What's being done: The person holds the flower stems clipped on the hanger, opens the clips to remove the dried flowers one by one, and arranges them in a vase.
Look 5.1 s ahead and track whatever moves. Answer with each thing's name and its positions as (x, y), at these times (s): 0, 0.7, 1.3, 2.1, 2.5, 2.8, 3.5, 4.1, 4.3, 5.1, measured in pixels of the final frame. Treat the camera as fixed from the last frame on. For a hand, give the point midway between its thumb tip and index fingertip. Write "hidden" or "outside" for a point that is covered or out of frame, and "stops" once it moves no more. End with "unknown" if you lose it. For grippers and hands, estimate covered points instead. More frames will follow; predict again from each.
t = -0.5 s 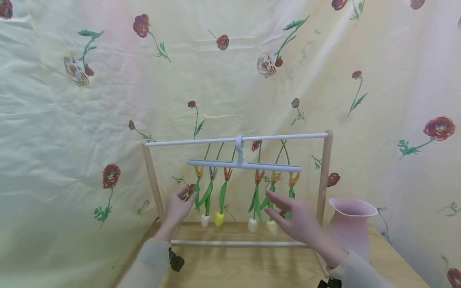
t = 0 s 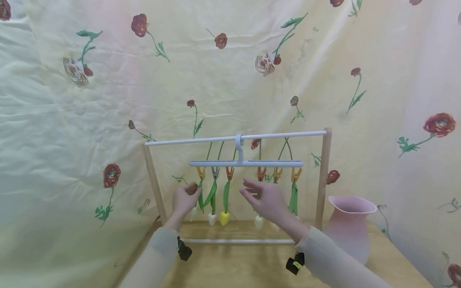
cream white tulip: (201, 194) (200, 195) (201, 201) (205, 203) (202, 206) (198, 211) (175, 243) (171, 279) (180, 282) (212, 276)
left hand: (206, 186) (207, 187) (210, 193) (213, 195) (210, 197) (205, 206) (182, 247) (175, 284) outside (217, 280)
right hand: (248, 186) (216, 180) (207, 178) (206, 175) (205, 176) (204, 175) (205, 176) (207, 177) (207, 178) (216, 183)

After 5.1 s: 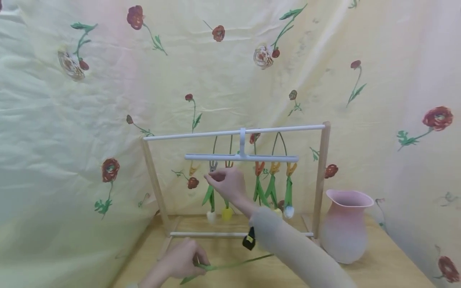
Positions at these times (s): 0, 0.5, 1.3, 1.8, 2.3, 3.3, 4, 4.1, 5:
cream white tulip: (210, 268) (217, 258) (225, 252) (227, 251) (230, 242) (275, 161) (346, 128) (346, 130) (338, 164)
pale pinkish white tulip: (210, 194) (210, 194) (210, 194) (210, 194) (210, 194) (210, 194) (210, 194) (210, 194) (210, 180)
left hand: (215, 272) (223, 261) (230, 255) (233, 255) (229, 247) (214, 220) (212, 203) (212, 201) (217, 188)
right hand: (214, 178) (234, 234) (247, 256) (250, 252) (259, 242) (308, 181) (354, 149) (355, 151) (351, 184)

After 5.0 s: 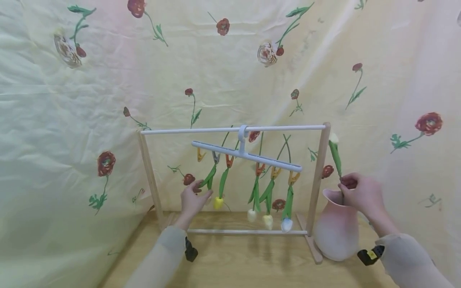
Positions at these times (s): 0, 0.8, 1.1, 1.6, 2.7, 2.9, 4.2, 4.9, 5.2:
cream white tulip: (338, 165) (332, 174) (335, 192) (341, 194) stops
pale pinkish white tulip: (211, 178) (213, 179) (213, 180) (213, 185) (212, 192) (212, 193) (205, 210) (189, 255) (201, 268)
left hand: (215, 185) (219, 187) (219, 188) (220, 196) (222, 202) (223, 203) (211, 225) (190, 272) (194, 281)
right hand: (347, 184) (341, 193) (351, 190) (335, 170) (223, 174) (222, 174) stops

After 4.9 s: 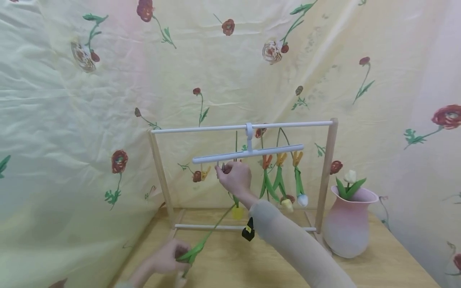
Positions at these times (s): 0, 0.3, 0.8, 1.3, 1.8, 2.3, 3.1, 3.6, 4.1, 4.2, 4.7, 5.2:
pale pinkish white tulip: (197, 249) (209, 261) (219, 257) (226, 255) (232, 253) (232, 255) (260, 202) (319, 144) (355, 135) (356, 136) (361, 139) (359, 147)
left hand: (198, 265) (203, 274) (214, 268) (221, 261) (227, 258) (229, 256) (223, 226) (220, 214) (223, 212) (224, 212) (226, 211) (225, 203)
right hand: (226, 171) (225, 171) (223, 182) (234, 242) (246, 257) (248, 257) (274, 207) (329, 152) (363, 137) (366, 137) (370, 143) (369, 151)

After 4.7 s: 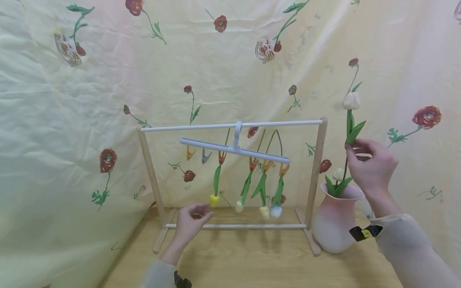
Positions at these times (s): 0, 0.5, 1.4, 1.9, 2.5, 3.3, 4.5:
pale pinkish white tulip: (349, 138) (348, 146) (345, 156) (343, 163) (341, 169) (329, 185) (341, 182)
left hand: (219, 210) (217, 201) (223, 189) (228, 191) (228, 194) stops
right hand: (358, 141) (357, 149) (354, 163) (351, 170) (348, 177) (345, 181) (299, 164)

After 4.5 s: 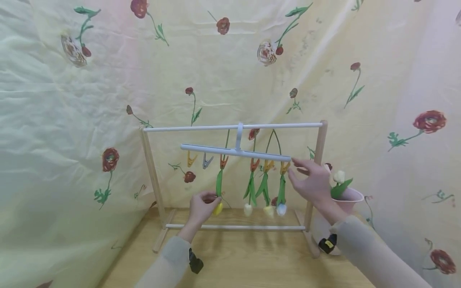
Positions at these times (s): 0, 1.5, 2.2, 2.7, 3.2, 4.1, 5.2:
yellow tulip: (219, 182) (223, 190) (221, 194) (208, 221) (200, 255) (233, 255) (253, 244)
left hand: (227, 197) (231, 205) (228, 211) (210, 244) (195, 277) (225, 265) (245, 239)
right hand: (299, 165) (228, 166) (229, 164) (230, 164) (230, 164) (244, 247) (263, 248)

